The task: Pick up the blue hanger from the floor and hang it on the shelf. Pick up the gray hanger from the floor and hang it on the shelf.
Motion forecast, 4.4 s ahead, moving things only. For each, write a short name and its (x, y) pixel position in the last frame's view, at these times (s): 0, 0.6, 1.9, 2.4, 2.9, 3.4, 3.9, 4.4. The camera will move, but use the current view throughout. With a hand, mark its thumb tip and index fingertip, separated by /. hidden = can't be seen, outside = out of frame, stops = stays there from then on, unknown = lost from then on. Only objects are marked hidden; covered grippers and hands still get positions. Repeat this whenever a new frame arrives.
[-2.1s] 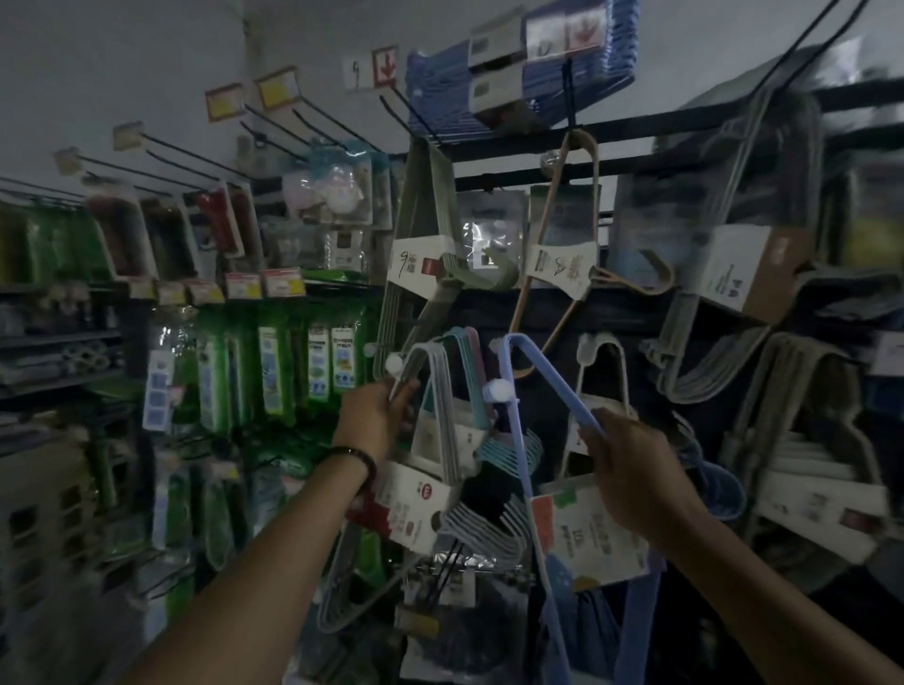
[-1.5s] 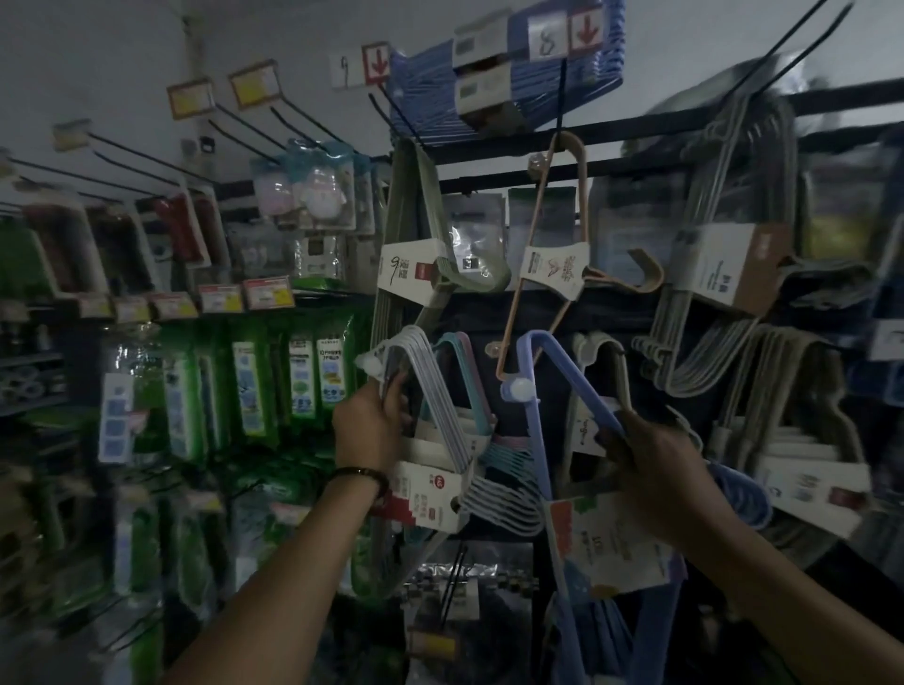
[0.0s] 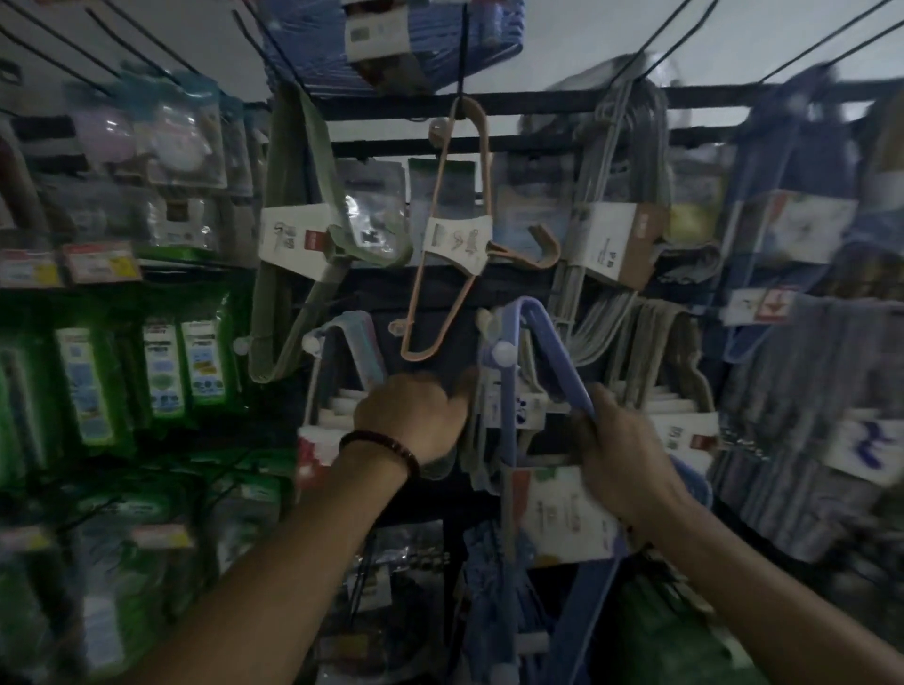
blue hanger bundle with colorful label: (562, 516) (849, 501) outside outside (868, 220) outside hidden hidden
left hand: (472, 370)/(441, 419) (793, 377)/(764, 344) outside outside (841, 229)/(850, 166) outside outside unknown
right hand: (576, 412)/(579, 415) (853, 355)/(865, 379) outside outside (878, 170)/(861, 163) outside outside outside

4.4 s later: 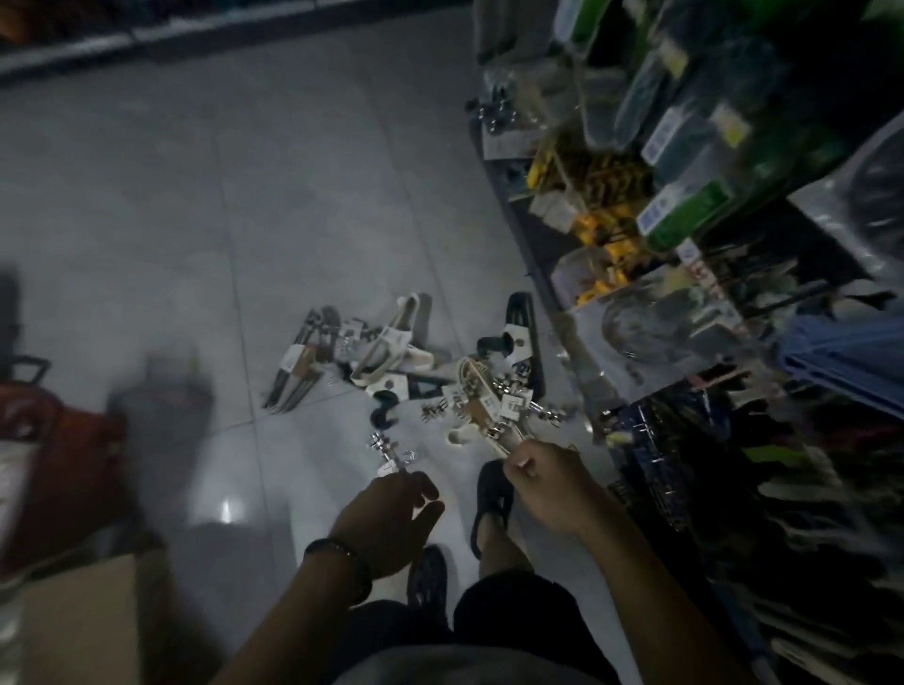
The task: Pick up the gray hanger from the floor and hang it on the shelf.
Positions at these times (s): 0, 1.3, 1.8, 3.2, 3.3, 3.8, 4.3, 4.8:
gray hanger bundle with brown and white label: (299, 359) (302, 352) (309, 347) (382, 343) (383, 340) (394, 353) (399, 360) (387, 345)
pastel green and orange hanger bundle: (391, 343) (387, 334) (375, 331) (396, 343) (393, 343) (399, 349) (403, 354) (394, 339)
left hand: (441, 502)/(438, 501) (311, 394)/(297, 380) (329, 380)/(332, 385) (381, 362)/(395, 370) (394, 362)/(397, 364) (398, 371)/(404, 371) (406, 378)/(406, 389) (391, 372)/(393, 368)
right hand: (509, 466)/(516, 478) (372, 367)/(378, 376) (382, 357)/(380, 361) (413, 387)/(414, 387) (407, 388)/(406, 387) (414, 382)/(419, 388) (419, 393)/(420, 394) (400, 379)/(403, 379)

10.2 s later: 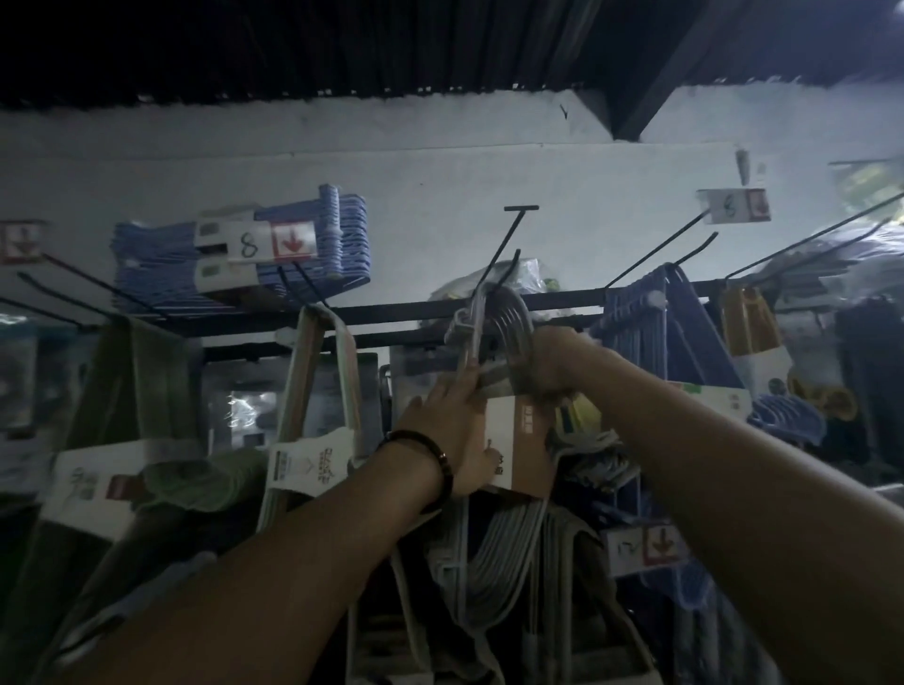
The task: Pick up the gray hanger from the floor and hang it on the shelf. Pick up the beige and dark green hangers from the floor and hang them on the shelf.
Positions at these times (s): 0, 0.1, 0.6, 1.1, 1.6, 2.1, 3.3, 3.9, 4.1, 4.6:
gray hanger bundle with brown and white label: (508, 445) (505, 444) (438, 519) hidden hidden hidden hidden hidden hidden hidden
left hand: (496, 448)/(485, 376) (488, 447)/(470, 409) outside unknown
right hand: (525, 371)/(537, 367) (530, 376)/(547, 354) outside unknown

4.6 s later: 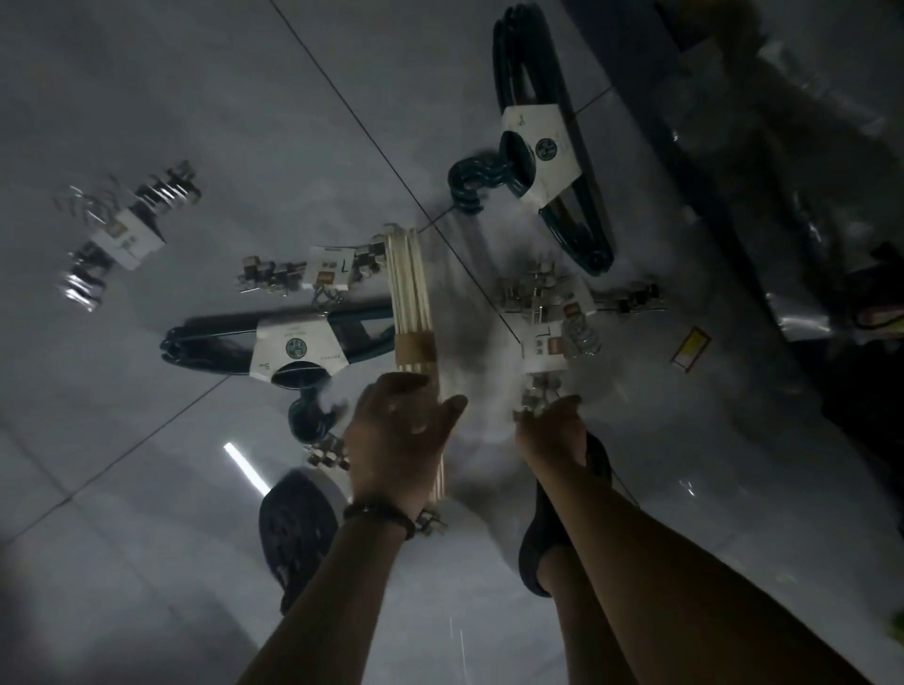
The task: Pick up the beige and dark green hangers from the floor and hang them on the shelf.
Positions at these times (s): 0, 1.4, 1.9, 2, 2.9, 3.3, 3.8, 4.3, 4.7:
beige hanger bundle with brown and white label: (415, 360) (447, 375) (476, 377) (481, 364) (492, 378) (486, 398) outside hidden hidden
dark green hanger bundle: (297, 347) (374, 343) (466, 369) (464, 361) (480, 374) (505, 399) outside hidden hidden
left hand: (457, 399)/(428, 384) (407, 427)/(407, 431) (443, 380)/(432, 383) (458, 398)/(422, 390) (494, 364)/(454, 361) (514, 378)/(505, 382) unknown
right hand: (526, 405)/(555, 405) (446, 412)/(467, 387) (551, 371)/(539, 368) (546, 360)/(538, 357) (575, 388)/(570, 359) (609, 420)/(595, 394) unknown

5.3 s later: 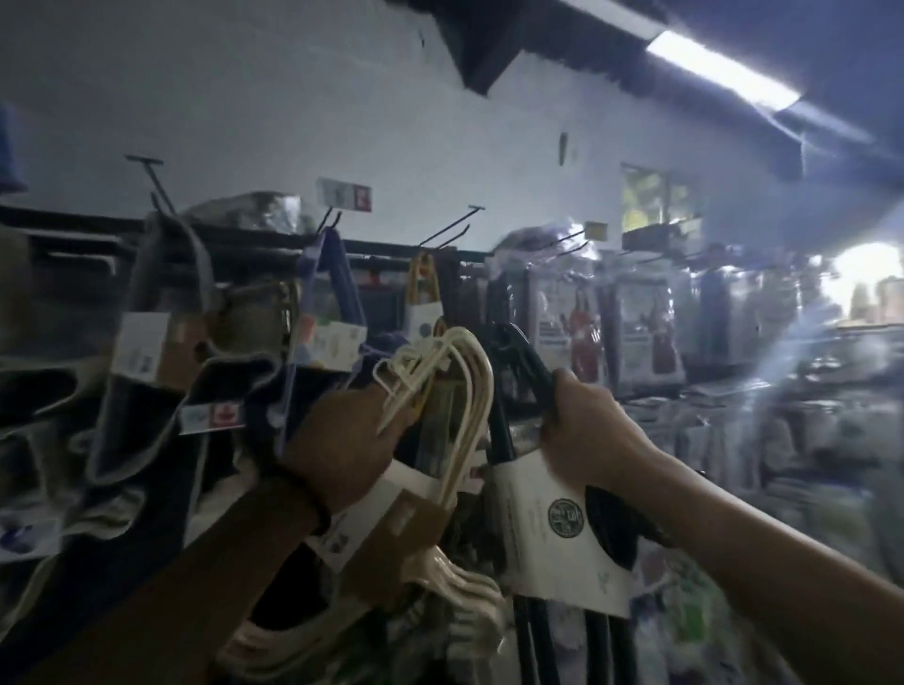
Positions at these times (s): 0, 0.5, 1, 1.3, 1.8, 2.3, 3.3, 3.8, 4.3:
beige hanger bundle with brown and white label: (384, 534) (400, 431) (433, 372) (436, 372) (409, 370) (335, 388) (145, 347) (140, 355) (150, 363)
dark green hanger bundle: (558, 525) (521, 399) (481, 328) (475, 324) (437, 336) (433, 332) (433, 332) (433, 332) hidden
left hand: (414, 405)/(409, 403) (438, 348)/(441, 358) (454, 307)/(452, 309) (443, 308)/(451, 311) (403, 303)/(413, 310) (314, 294)/(323, 308) (117, 256)/(100, 283) (123, 270)/(102, 291) (134, 290)/(114, 302)
right hand: (556, 418)/(553, 402) (511, 329)/(514, 329) (485, 273)/(489, 267) (466, 257)/(472, 268) (443, 294)/(446, 297) (381, 229)/(390, 273) (181, 241)/(189, 249) (184, 257)/(195, 255) (186, 274)/(203, 269)

